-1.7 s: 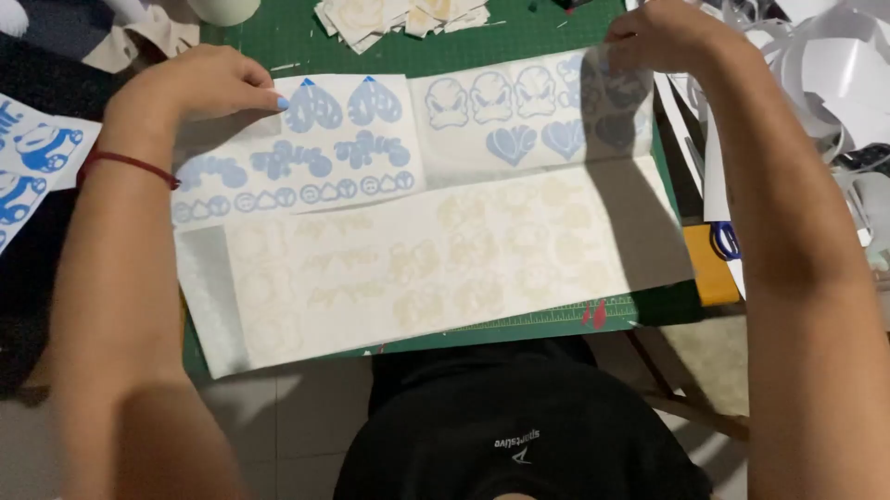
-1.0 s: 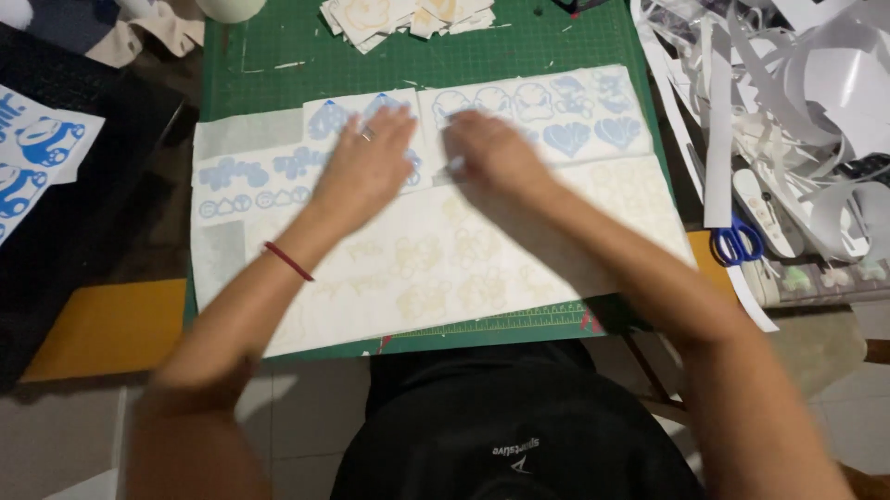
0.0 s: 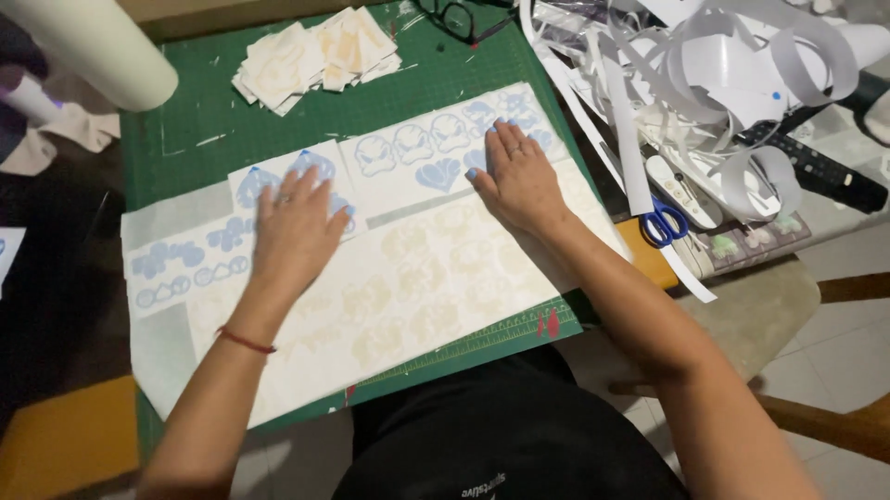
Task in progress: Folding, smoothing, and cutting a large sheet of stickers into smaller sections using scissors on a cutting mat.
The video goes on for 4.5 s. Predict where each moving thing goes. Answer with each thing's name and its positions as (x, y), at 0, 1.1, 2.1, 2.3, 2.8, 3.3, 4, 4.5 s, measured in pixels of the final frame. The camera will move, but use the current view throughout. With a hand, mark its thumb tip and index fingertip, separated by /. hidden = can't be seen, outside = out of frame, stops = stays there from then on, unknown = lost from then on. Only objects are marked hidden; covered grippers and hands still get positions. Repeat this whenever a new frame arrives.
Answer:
left hand: (351, 211)/(329, 185) (502, 146)/(494, 115) (504, 144)/(494, 114) (503, 144)/(494, 114) (504, 143)/(493, 115) stops
right hand: (468, 173)/(491, 134) (538, 87)/(520, 86) (529, 79)/(520, 88) (534, 83)/(522, 86) (525, 82)/(521, 78) (528, 78)/(524, 76) (529, 95)/(525, 83) (531, 95)/(529, 97)

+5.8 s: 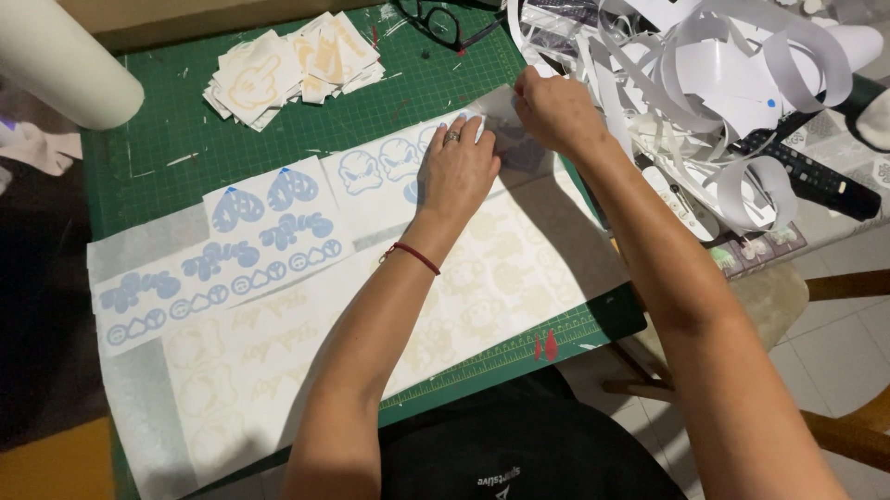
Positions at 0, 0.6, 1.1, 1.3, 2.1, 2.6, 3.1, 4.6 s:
left hand: (494, 157)/(487, 140) (500, 158)/(489, 149) (503, 155)/(492, 144) (502, 154)/(491, 146) (501, 154)/(494, 118) (500, 154)/(495, 129) (502, 154)/(499, 111) (495, 153)/(510, 129)
right hand: (517, 94)/(524, 91) (524, 107)/(518, 95) (542, 105)/(520, 96) (545, 112)/(516, 100) (540, 174)/(515, 150) (549, 123)/(528, 119) (542, 121)/(528, 115) (549, 125)/(540, 125)

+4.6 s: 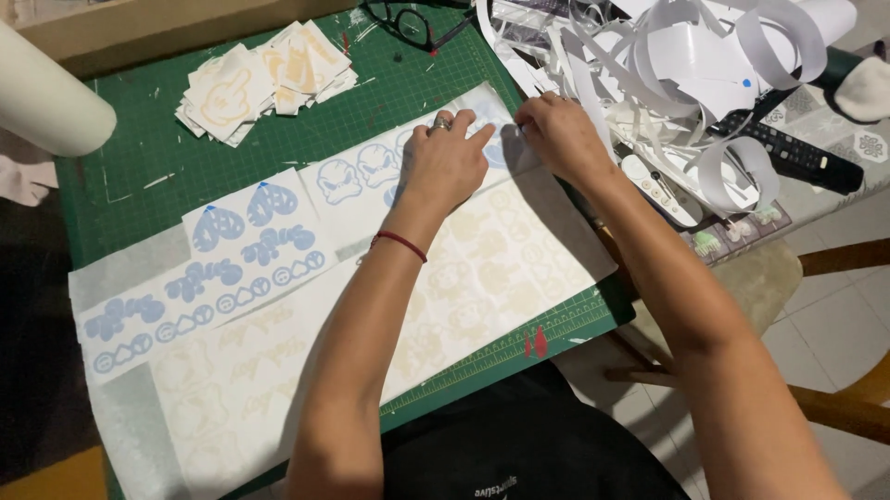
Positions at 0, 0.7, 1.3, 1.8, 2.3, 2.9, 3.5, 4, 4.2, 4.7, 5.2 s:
left hand: (475, 152)/(489, 127) (481, 156)/(469, 126) (478, 156)/(457, 114) (478, 157)/(452, 115) (480, 154)/(450, 114) (460, 157)/(451, 112) (458, 157)/(450, 111) (464, 150)/(450, 111) stops
right hand: (528, 121)/(519, 122) (501, 155)/(487, 144) (504, 148)/(473, 133) (496, 133)/(468, 119) (480, 123)/(466, 93) (466, 140)/(453, 118) (458, 145)/(460, 119) (466, 133)/(480, 103) (467, 129)/(482, 101) (468, 131)/(487, 98) (473, 128)/(493, 90)

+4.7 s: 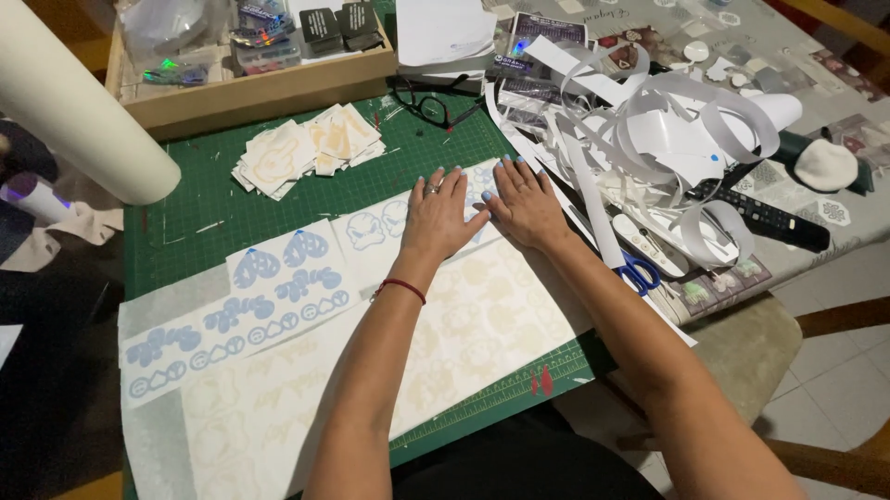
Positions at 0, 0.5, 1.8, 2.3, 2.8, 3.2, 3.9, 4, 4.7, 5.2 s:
left hand: (489, 213)/(463, 179) (484, 212)/(461, 176) (472, 205)/(466, 176) (474, 205)/(464, 173) (475, 205)/(465, 172) (479, 205)/(467, 172) (480, 206)/(468, 172) (480, 206)/(468, 172) (422, 230)/(422, 202) (421, 260)/(419, 230)
right hand: (481, 196)/(497, 169) (486, 193)/(503, 164) (478, 191)/(502, 161) (484, 202)/(496, 177) (488, 210)/(505, 180) (499, 230)/(520, 195) (497, 266)/(507, 224) (491, 281)/(503, 234) (490, 272)/(502, 231) (457, 195)/(466, 172)

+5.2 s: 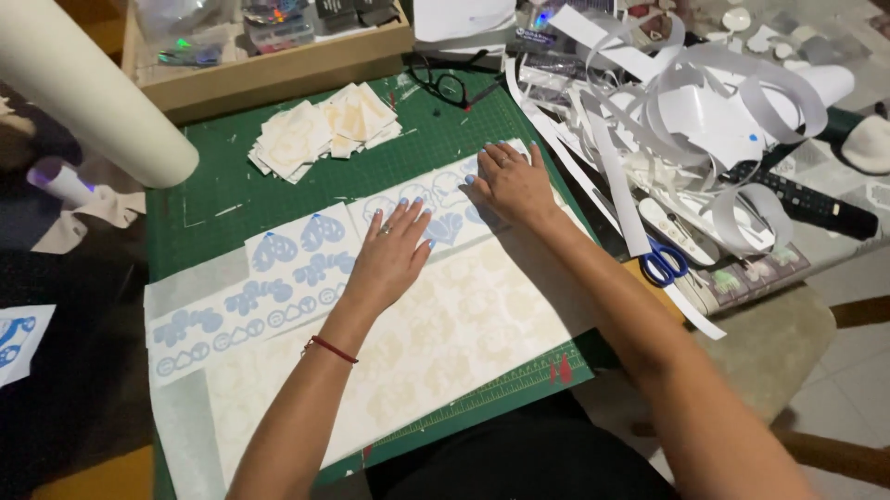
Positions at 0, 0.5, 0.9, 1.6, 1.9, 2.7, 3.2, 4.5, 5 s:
blue-handled scissors: (656, 253) (656, 253) (656, 253) (656, 253) (656, 253) (659, 248) (658, 253) (675, 315) (568, 275)
left hand: (432, 245)/(430, 214) (430, 243)/(429, 212) (431, 242)/(429, 210) (433, 243)/(430, 209) (431, 236)/(412, 201) (433, 229)/(412, 194) (435, 229)/(412, 195) (310, 219)/(311, 190) (291, 431)/(261, 390)
right hand: (469, 178)/(479, 154) (465, 172)/(479, 143) (463, 176)/(472, 152) (453, 194)/(445, 167) (451, 197)/(471, 157) (669, 258)/(672, 248) (690, 265)/(672, 248) (719, 326)/(708, 324) (602, 300)/(591, 298)

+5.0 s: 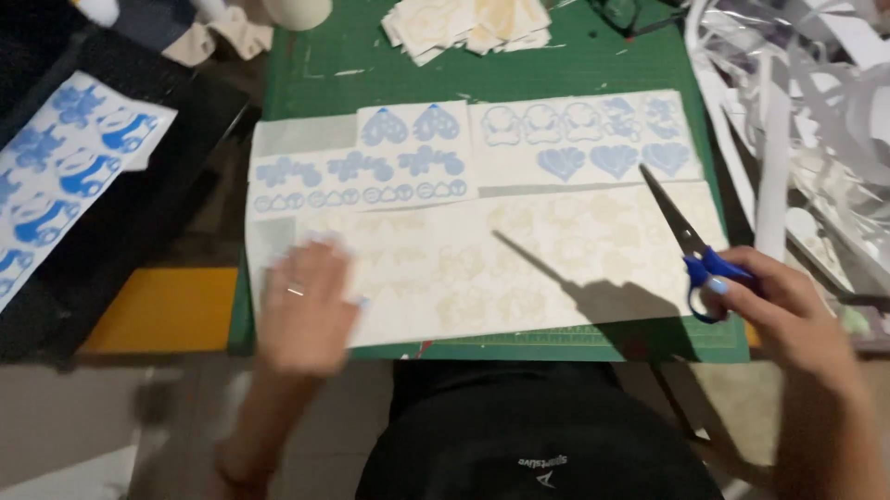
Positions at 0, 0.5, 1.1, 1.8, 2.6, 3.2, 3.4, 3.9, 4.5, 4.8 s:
blue-handled scissors: (693, 246) (600, 222) (610, 225) (629, 220) (627, 223) (634, 220) (648, 217) (644, 221) (636, 217) (637, 215)
left hand: (358, 300)/(344, 252) (327, 314)/(293, 271) (357, 232)/(335, 189) (407, 94)/(422, 97) (468, 90)/(479, 92) (536, 186)/(529, 138) (535, 184)/(529, 136) (385, 101)/(393, 79) (249, 115)/(266, 123) (244, 107)/(258, 113)
right hand: (716, 285)/(701, 279) (611, 254)/(605, 255) (619, 255)/(608, 254) (631, 253)/(622, 253) (629, 255)/(618, 252) (635, 254)/(623, 250) (649, 251)/(637, 247) (645, 249)/(637, 244) stops

